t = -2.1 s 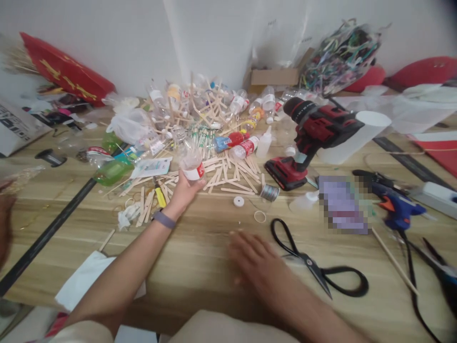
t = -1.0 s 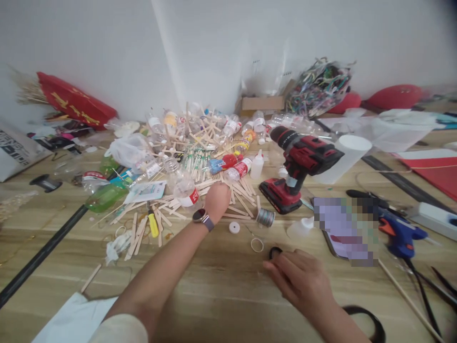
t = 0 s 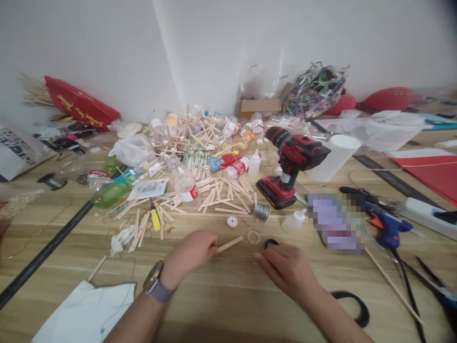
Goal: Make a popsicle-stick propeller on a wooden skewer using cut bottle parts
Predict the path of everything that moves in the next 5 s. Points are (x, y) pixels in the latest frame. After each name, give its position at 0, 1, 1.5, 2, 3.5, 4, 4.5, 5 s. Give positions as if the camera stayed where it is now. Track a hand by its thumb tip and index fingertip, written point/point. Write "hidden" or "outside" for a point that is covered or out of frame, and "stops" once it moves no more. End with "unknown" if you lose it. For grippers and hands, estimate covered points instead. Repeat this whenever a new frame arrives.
wooden popsicle stick: (226, 247) (235, 227) (235, 227) hidden (234, 276) (233, 299) (236, 292) (232, 291)
thin wooden skewer: hidden hidden (214, 208) (202, 241) (196, 235) stops
black scissors: (306, 283) (306, 283) (306, 283) (306, 283) (306, 283) (307, 285) (276, 298) (264, 289)
right hand: (259, 253)/(266, 268) (254, 260)/(262, 274) (249, 249)/(251, 251) unknown

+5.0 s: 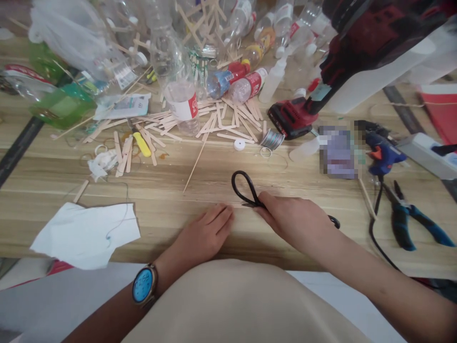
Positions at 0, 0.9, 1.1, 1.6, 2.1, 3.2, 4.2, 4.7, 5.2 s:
wooden popsicle stick: (237, 207) (235, 205) (233, 206) (233, 215) (239, 208) stops
black scissors: (266, 205) (263, 204) (258, 201) (254, 198) hidden (261, 207) (247, 207) (249, 209) (254, 208)
left hand: (226, 229)/(233, 217) (226, 228)/(230, 218) (223, 229)/(227, 222) (223, 238)/(227, 234) (227, 235)/(233, 223) (229, 232)/(235, 220) (194, 217)/(200, 214) (193, 215)/(199, 211) (191, 219)/(197, 211)
right hand: (258, 209)/(264, 209) (262, 205)/(261, 207) (262, 201)/(257, 205) (263, 197)/(255, 203) unknown

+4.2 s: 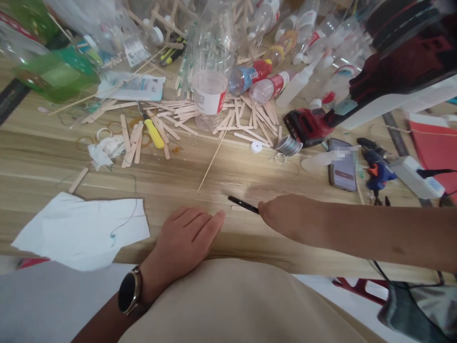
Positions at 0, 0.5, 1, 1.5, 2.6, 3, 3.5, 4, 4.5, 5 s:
wooden popsicle stick: (250, 210) (250, 210) (250, 210) (250, 210) (250, 210) (250, 210) (250, 210) (256, 204) (254, 218) (245, 209)
black scissors: (260, 211) (261, 212) (267, 212) (270, 218) (279, 220) (278, 220) (276, 220) (277, 216) (279, 230) (274, 222)
left hand: (218, 221)/(223, 217) (217, 219)/(223, 215) (217, 223)/(222, 215) (217, 223)/(222, 216) (216, 231)/(224, 224) (219, 227)/(226, 222) (219, 225)/(225, 221) (219, 214)/(225, 208) (265, 222)/(260, 233) (253, 213)/(247, 224)
right hand: (278, 224)/(272, 227) (280, 226)/(270, 225) (275, 220)/(274, 229) (275, 225)/(274, 234) (276, 219)/(279, 231) (274, 221)/(284, 238) (274, 221)/(288, 243) (298, 213)/(279, 212) (294, 227)/(277, 219) (259, 220)/(263, 252)

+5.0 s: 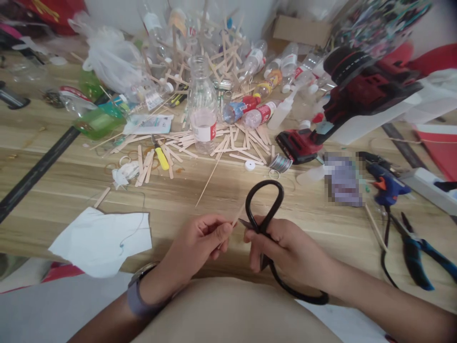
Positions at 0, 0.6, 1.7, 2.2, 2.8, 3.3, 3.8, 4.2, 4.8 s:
wooden popsicle stick: (234, 222) (230, 214) (234, 210) (236, 210) (239, 212) (224, 200) (234, 211) (235, 211) (237, 214)
black scissors: (260, 234) (254, 225) (258, 221) (257, 228) (261, 228) (266, 227) (259, 227) (257, 229) (257, 234)
left hand: (235, 223)/(235, 236) (230, 216)/(224, 239) (231, 216)/(230, 236) (233, 218)/(229, 239) (238, 214)/(237, 232) (229, 202)/(226, 221) (231, 214)/(237, 225) (232, 217)/(237, 228) (231, 222)/(233, 227)
right hand: (245, 232)/(251, 265) (243, 222)/(245, 246) (244, 217)/(247, 246) (247, 219)/(243, 231) (253, 219)/(245, 217) (253, 224)/(246, 229) (249, 228)/(243, 231) (248, 226)/(246, 232) (254, 228)/(243, 228)

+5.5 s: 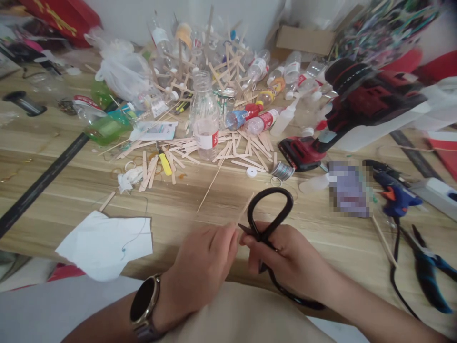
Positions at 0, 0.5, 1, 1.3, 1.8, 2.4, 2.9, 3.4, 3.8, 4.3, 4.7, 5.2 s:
wooden popsicle stick: (238, 222) (238, 222) (239, 219) (237, 217) (238, 218) (240, 217) (240, 217) (218, 197) (232, 208) (234, 215) stops
left hand: (233, 234)/(237, 232) (234, 234)/(238, 235) (235, 229)/(238, 231) (234, 228)/(238, 228) (235, 229)/(238, 231) (238, 231)/(241, 226) (236, 228)/(239, 228) (220, 198)/(222, 202) (231, 209)/(220, 224) (230, 216)/(227, 228) (230, 219)/(228, 231) (233, 226)/(234, 232)
right hand: (245, 235)/(249, 260) (247, 236)/(243, 245) unknown

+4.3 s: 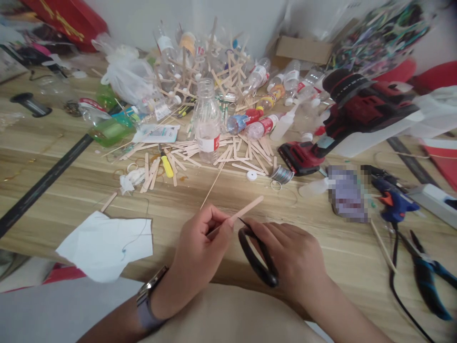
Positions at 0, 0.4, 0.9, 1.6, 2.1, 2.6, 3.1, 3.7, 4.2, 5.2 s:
wooden popsicle stick: (235, 217) (235, 218) (237, 220) (238, 220) (238, 216) (239, 211) (241, 216) (247, 220) (252, 220) (237, 212)
black scissors: (256, 236) (256, 237) (258, 235) (260, 232) (259, 228) (257, 230) (263, 232) (269, 238) (272, 236) (258, 231)
left hand: (231, 218)/(228, 230) (231, 221)/(229, 233) (234, 228)/(235, 234) (237, 229)/(240, 237) (235, 223)/(240, 224) (233, 221)/(239, 217) (234, 229)/(244, 219) (244, 219)/(251, 224) (253, 220)/(247, 230) (234, 217)/(239, 224)
right hand: (258, 232)/(244, 225) (265, 233)/(248, 224) (273, 233)/(253, 223) (274, 229)/(256, 216) (245, 225)/(248, 241) (253, 220)/(242, 229) (243, 228)/(246, 264) (251, 229)/(246, 243) (255, 232)/(251, 243) (268, 227)/(251, 216)

